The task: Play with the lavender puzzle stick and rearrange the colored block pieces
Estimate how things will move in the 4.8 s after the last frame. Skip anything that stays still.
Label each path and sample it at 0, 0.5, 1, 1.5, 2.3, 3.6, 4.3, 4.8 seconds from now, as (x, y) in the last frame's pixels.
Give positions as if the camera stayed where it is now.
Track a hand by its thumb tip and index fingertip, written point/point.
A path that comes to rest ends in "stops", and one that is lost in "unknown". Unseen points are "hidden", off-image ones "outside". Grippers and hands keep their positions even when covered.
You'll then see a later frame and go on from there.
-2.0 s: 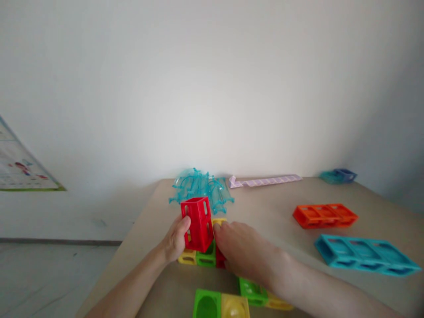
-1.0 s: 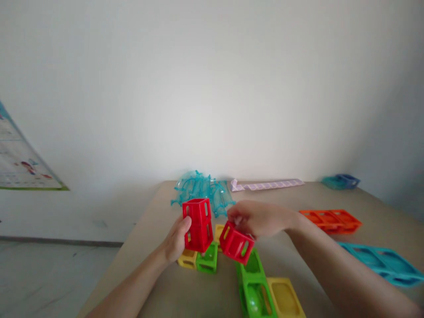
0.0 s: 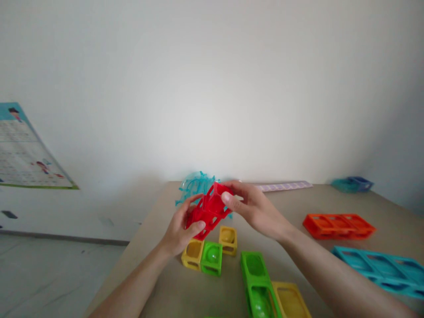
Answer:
red two-cube block: (201, 220) (199, 212) (200, 214) (198, 214) (293, 190) (315, 211) stops
red cube block: (219, 201) (230, 199) (230, 202) (228, 203) (316, 190) (343, 211) stops
left hand: (204, 221)/(203, 199) (205, 223)/(197, 202) (203, 225)/(198, 203) (204, 226)/(198, 204) (199, 219)/(197, 199) stops
right hand: (220, 195)/(218, 198) (215, 200)/(219, 191) (216, 204)/(219, 189) (216, 206)/(220, 190) (313, 197)/(304, 185) (330, 229)/(321, 209) (342, 255)/(327, 235) (324, 232)/(321, 212)

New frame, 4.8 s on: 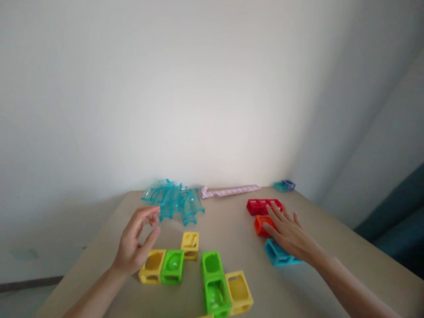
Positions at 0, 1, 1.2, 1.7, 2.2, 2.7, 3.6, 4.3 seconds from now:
long orange block: (269, 226) (269, 226) (291, 232) (298, 232) (287, 232) (294, 233) stops
long light blue block: (286, 254) (286, 254) (308, 268) (312, 274) (315, 272) (320, 271) (320, 265) (320, 265)
left hand: (157, 228)/(158, 210) (158, 229)/(160, 212) (159, 228)/(161, 212) (160, 230)/(162, 214) (159, 229)/(163, 214) (160, 230)/(164, 216) stops
right hand: (264, 223)/(263, 208) (272, 225)/(277, 210) (282, 231)/(294, 219) (302, 239)/(305, 221) (311, 238)/(304, 227) (321, 239)/(322, 231) (280, 236)/(274, 218) unknown

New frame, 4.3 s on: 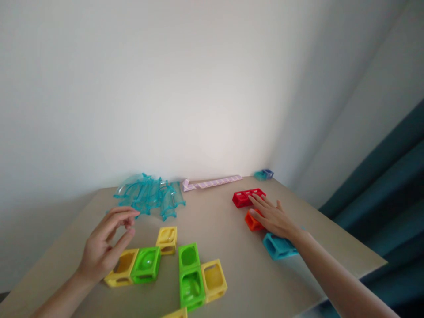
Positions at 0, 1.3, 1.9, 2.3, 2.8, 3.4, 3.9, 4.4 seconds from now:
yellow cube block: (122, 268) (122, 268) (122, 268) (126, 265) (136, 256) (141, 239) (139, 240) (139, 227)
yellow cube block: (167, 240) (167, 240) (167, 240) (171, 239) (176, 225) (179, 219) (187, 211) (181, 215)
green cube block: (146, 265) (146, 265) (146, 265) (149, 260) (158, 248) (159, 239) (161, 235) (156, 236)
left hand: (131, 230)/(137, 216) (131, 231)/(137, 217) (141, 248)/(155, 231) (147, 247)/(155, 241) (152, 236)/(156, 237) (146, 245)/(148, 228) (147, 247)/(151, 227) (143, 223)/(148, 212)

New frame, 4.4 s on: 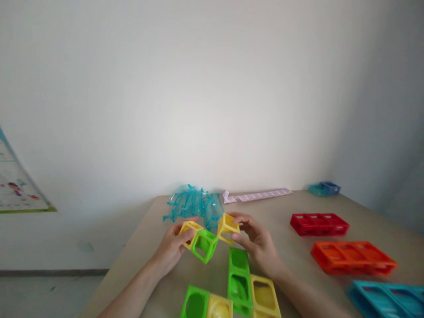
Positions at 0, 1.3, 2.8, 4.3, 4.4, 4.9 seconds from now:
yellow cube block: (190, 234) (203, 241) (198, 244) (203, 243) (203, 243) (199, 241)
yellow cube block: (229, 228) (221, 239) (216, 244) (222, 252) (221, 252) (219, 248)
yellow cube block: (265, 297) (265, 297) (238, 269) (223, 233) (222, 232) (216, 227)
yellow cube block: (221, 308) (221, 308) (221, 308) (221, 308) (221, 308) (209, 281)
green cube block: (205, 246) (204, 267) (198, 272) (203, 269) (203, 268) hidden
green cube block: (195, 303) (195, 303) (195, 303) (195, 303) (195, 303) (188, 290)
left hand: (194, 231)/(196, 221) (213, 248)/(213, 231) (207, 243)/(209, 232) (213, 259)/(208, 235) (213, 258)/(208, 234) (210, 255)/(202, 234)
right hand: (233, 234)/(234, 226) (223, 252)/(218, 229) (228, 267)/(234, 272) (229, 246)/(224, 225) (227, 249)/(223, 224) (216, 304)/(215, 291)

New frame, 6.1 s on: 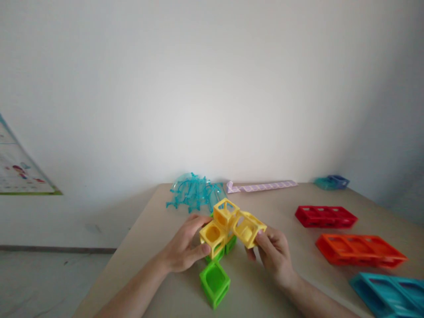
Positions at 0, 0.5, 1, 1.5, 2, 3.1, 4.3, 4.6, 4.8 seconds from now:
yellow cube block: (213, 238) (215, 251) (214, 250) (221, 255) (219, 254) (217, 260) (215, 253) (216, 254) (217, 248)
yellow cube block: (228, 231) (232, 235) (236, 239) (240, 243) (236, 244) (240, 254) (236, 265) (237, 261) (238, 253)
yellow cube block: (226, 213) (225, 217) (243, 218) (245, 217) (239, 221) (238, 222) (242, 245) (242, 239) (246, 230)
yellow cube block: (248, 230) (239, 246) (231, 244) (225, 231) (218, 234) (217, 235) (218, 233) (218, 231) (223, 223)
green cube block: (216, 257) (214, 269) (216, 271) (219, 267) (219, 267) (218, 273) (217, 269) (216, 263) (216, 257)
left hand: (212, 251)/(217, 225) (211, 254)/(216, 236) (223, 273)/(222, 221) (217, 248)/(217, 218) (222, 254)/(220, 223) (223, 262)/(220, 232) (228, 262)/(230, 230) (231, 282)/(235, 233) (228, 270)/(229, 226)
right hand: (256, 232)/(251, 250) (243, 257)/(244, 266) (239, 259)/(240, 264) (247, 240)/(251, 221) (241, 234)/(245, 204) (239, 224)/(236, 219) (237, 274)/(234, 216) (224, 257)/(233, 221) (226, 244)/(235, 221)

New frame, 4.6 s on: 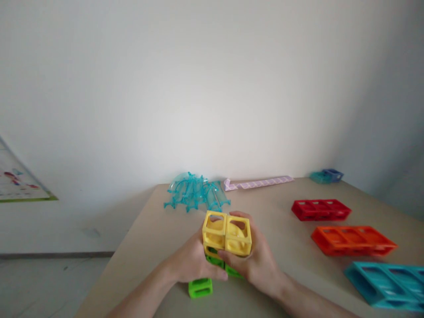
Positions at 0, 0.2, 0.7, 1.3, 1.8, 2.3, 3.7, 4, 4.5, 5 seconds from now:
yellow cube block: (213, 251) (214, 245) (225, 220) (239, 216) (250, 204) (242, 210) hidden (296, 190) stops
yellow cube block: (233, 257) (234, 248) (243, 234) (255, 227) (266, 209) (256, 217) hidden (310, 191) stops
yellow cube block: (238, 235) (242, 225) (252, 216) (259, 209) (270, 196) (258, 203) hidden (313, 180) stops
yellow cube block: (215, 229) (219, 220) (234, 205) (242, 199) (252, 190) (244, 196) hidden (297, 179) stops
green cube block: (214, 260) (213, 254) (216, 241) (216, 241) (214, 242) (214, 243) (213, 241) (212, 238) (203, 224) (207, 230)
green two-cube block: (233, 269) (233, 269) (233, 269) (233, 269) (233, 269) (233, 269) (233, 269) (233, 269) (224, 230) (228, 225)
left hand: (229, 277)/(232, 230) (226, 266)/(226, 223) (225, 269)/(225, 224) (223, 259)/(219, 236) (220, 256)/(215, 238) (220, 257)/(214, 241) (220, 256)/(212, 241) (217, 246)/(214, 232) (209, 223)/(205, 219) (213, 232)/(210, 223)
right hand: (221, 254)/(229, 217) (223, 240)/(231, 217) (242, 213)/(233, 205) (252, 208)/(243, 202) (254, 203)/(265, 187) (247, 207)/(253, 196) unknown

